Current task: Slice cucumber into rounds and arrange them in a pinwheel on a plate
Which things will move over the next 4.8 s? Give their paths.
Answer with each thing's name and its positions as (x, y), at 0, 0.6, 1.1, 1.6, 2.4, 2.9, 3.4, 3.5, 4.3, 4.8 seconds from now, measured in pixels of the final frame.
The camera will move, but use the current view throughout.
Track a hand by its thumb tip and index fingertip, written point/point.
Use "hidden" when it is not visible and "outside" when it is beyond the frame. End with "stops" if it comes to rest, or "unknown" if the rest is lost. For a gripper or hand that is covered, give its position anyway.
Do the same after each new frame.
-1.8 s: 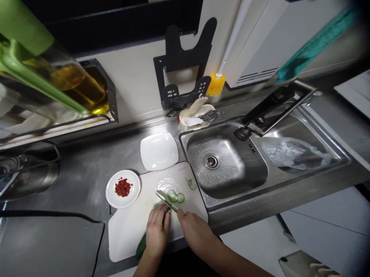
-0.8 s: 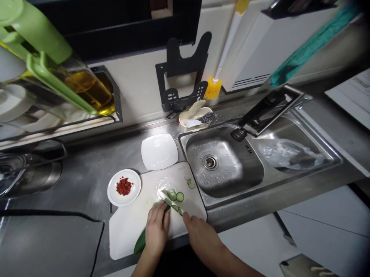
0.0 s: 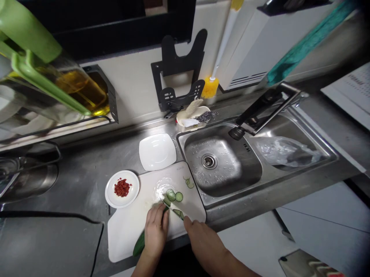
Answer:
kitchen knife: (176, 211) (171, 206) (168, 202) (166, 201) (167, 212) (176, 220) (177, 222) (176, 222) (178, 235) (174, 216)
long green cucumber: (142, 239) (142, 240) (142, 240) (142, 240) (113, 219) (109, 217) (110, 219) (110, 220) (107, 241) (107, 241)
left hand: (166, 212)/(166, 205) (166, 212)/(167, 204) (166, 212)/(167, 204) (166, 212)/(167, 204) (116, 218)/(109, 214) (116, 215)/(103, 214) (115, 219)/(96, 217) (121, 219)/(107, 212) (150, 205)/(153, 205) (151, 209)/(150, 203)
right hand: (198, 230)/(186, 220) (191, 222)/(182, 217) (186, 216)/(178, 214) (182, 213)/(176, 213) (186, 224)/(178, 220) (193, 229)/(185, 224) (195, 232)/(187, 228) (196, 232)/(188, 228) (199, 245)/(192, 245) (187, 234)/(181, 224)

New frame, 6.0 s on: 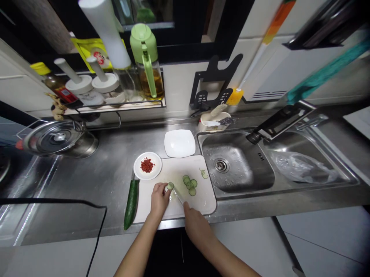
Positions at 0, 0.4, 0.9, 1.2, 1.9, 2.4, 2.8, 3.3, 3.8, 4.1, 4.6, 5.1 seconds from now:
kitchen knife: (179, 198) (178, 197) (186, 206) (188, 207) (191, 209) (191, 208) (191, 205) (191, 203) (184, 201) (183, 199) (182, 199) (189, 206)
round cucumber slice: (171, 186) (171, 186) (172, 188) (161, 183) stops
round cucumber slice: hidden hidden hidden hidden (188, 184) (180, 184) (175, 190) stops
left hand: (168, 189)/(168, 183) (169, 189)/(168, 183) (169, 187)/(169, 188) (159, 183)/(159, 183) (187, 185)/(192, 182) (178, 184)/(178, 185) (174, 189)/(180, 184) (170, 190)/(172, 186) (168, 193)/(169, 188) stops
right hand: (194, 217)/(186, 207) (192, 214)/(184, 209) (204, 228)/(194, 213) (209, 232)/(197, 215) (207, 229)/(196, 216) (209, 229)/(197, 215) (211, 228)/(199, 213) (209, 226)/(199, 211) (201, 218)/(192, 211) (201, 216)/(192, 211) (200, 215)/(191, 210) (208, 225)/(197, 212)

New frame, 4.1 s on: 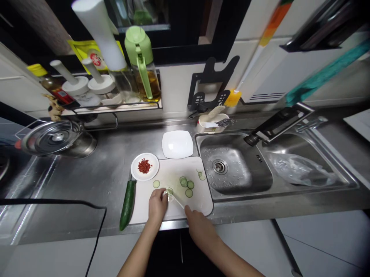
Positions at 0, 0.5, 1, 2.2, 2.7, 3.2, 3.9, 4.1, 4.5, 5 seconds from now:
kitchen knife: (179, 201) (178, 201) (185, 207) (189, 212) (190, 214) (188, 210) (182, 198) (182, 197) (180, 198) (186, 205)
round cucumber slice: (170, 192) (170, 192) (170, 192) (156, 184) stops
round cucumber slice: hidden hidden (189, 193) (189, 193) (191, 193) (173, 188) stops
left hand: (165, 194)/(166, 189) (165, 193)/(166, 189) (165, 193)/(167, 191) (182, 192)/(183, 193) (188, 193)/(188, 193) (168, 187)/(171, 187) stops
right hand: (196, 218)/(187, 212) (195, 217)/(186, 212) (203, 227)/(193, 214) (207, 230)/(195, 220) (205, 230)/(195, 220) (207, 233)/(195, 218) (197, 217)/(188, 207) (197, 216)/(188, 207) (195, 216)/(187, 208) (203, 228)/(194, 212)

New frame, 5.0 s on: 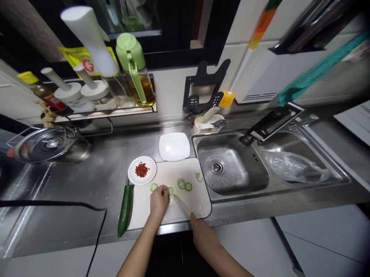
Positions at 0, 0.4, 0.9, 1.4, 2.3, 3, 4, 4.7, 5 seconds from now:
round cucumber slice: (170, 190) (156, 187) (154, 187) (154, 187) (154, 187) (154, 187) (154, 187) hidden hidden
round cucumber slice: hidden hidden (182, 185) (182, 185) (171, 191) (171, 191) (171, 191) (154, 187) (154, 187)
left hand: (166, 190)/(168, 190) (152, 189)/(152, 188) (172, 187)/(173, 185) (179, 187)/(179, 185) (167, 191)/(169, 191) (165, 190)/(168, 191) (166, 191)/(169, 192) (151, 188)/(152, 187) (175, 186)/(176, 183)
right hand: (201, 230)/(192, 214) (202, 230)/(192, 214) (201, 229)/(192, 215) (202, 228)/(193, 217) (204, 231)/(194, 214) (195, 223)/(187, 211) (199, 231)/(190, 214) (202, 231)/(191, 214) (199, 228)/(191, 214)

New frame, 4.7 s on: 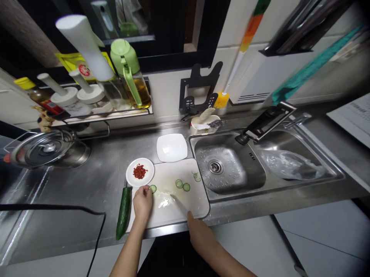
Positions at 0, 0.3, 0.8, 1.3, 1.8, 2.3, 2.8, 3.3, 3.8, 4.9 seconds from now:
kitchen knife: (182, 206) (182, 207) (183, 207) (183, 206) (179, 200) (178, 199) (177, 199) (183, 205) stops
round cucumber slice: (179, 185) (179, 185) (179, 185) (171, 189) (170, 189) (170, 190) (170, 190) (165, 189) (153, 189) (152, 189)
left hand: (149, 189)/(150, 189) (173, 187)/(174, 184) (176, 187)/(177, 185) (167, 190)/(168, 189) (164, 191)/(167, 190) (164, 190)/(167, 191) (164, 190)/(167, 191) (163, 189)/(164, 191) (148, 190)/(149, 189) (177, 185)/(176, 182)
right hand: (200, 231)/(189, 214) (197, 228)/(189, 214) (199, 228)/(190, 216) (200, 228)/(191, 214) (195, 220)/(186, 207) (193, 218)/(185, 206) (192, 218)/(184, 207) (198, 228)/(190, 210) (201, 229)/(191, 211) (199, 225)/(191, 215)

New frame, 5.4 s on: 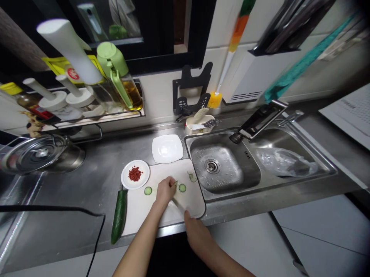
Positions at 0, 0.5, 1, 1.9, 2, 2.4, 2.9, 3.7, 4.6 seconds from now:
kitchen knife: (179, 207) (180, 207) (179, 201) (175, 198) (175, 198) (176, 199) (180, 203) stops
round cucumber slice: (175, 184) (166, 189) (167, 188) (167, 188) (167, 188) (167, 188) (153, 190) (147, 191) (147, 191)
round cucumber slice: (182, 188) (182, 188) (182, 188) (182, 188) (182, 188) (182, 188) (182, 188) (182, 188) (168, 186)
left hand: (172, 186)/(174, 185) (163, 189)/(165, 185) (163, 188)/(166, 187) (162, 187)/(165, 188) (162, 187)/(165, 188) (162, 187)/(165, 188) (151, 189)/(151, 189) (180, 187)/(180, 184) (164, 186)/(165, 185)
right hand: (195, 225)/(186, 214) (197, 229)/(188, 213) (195, 222)/(187, 208) (189, 215)/(182, 205) (188, 215)/(181, 205) (189, 218)/(182, 207) (197, 226)/(187, 209) (194, 222)/(187, 214) (194, 223)/(187, 214)

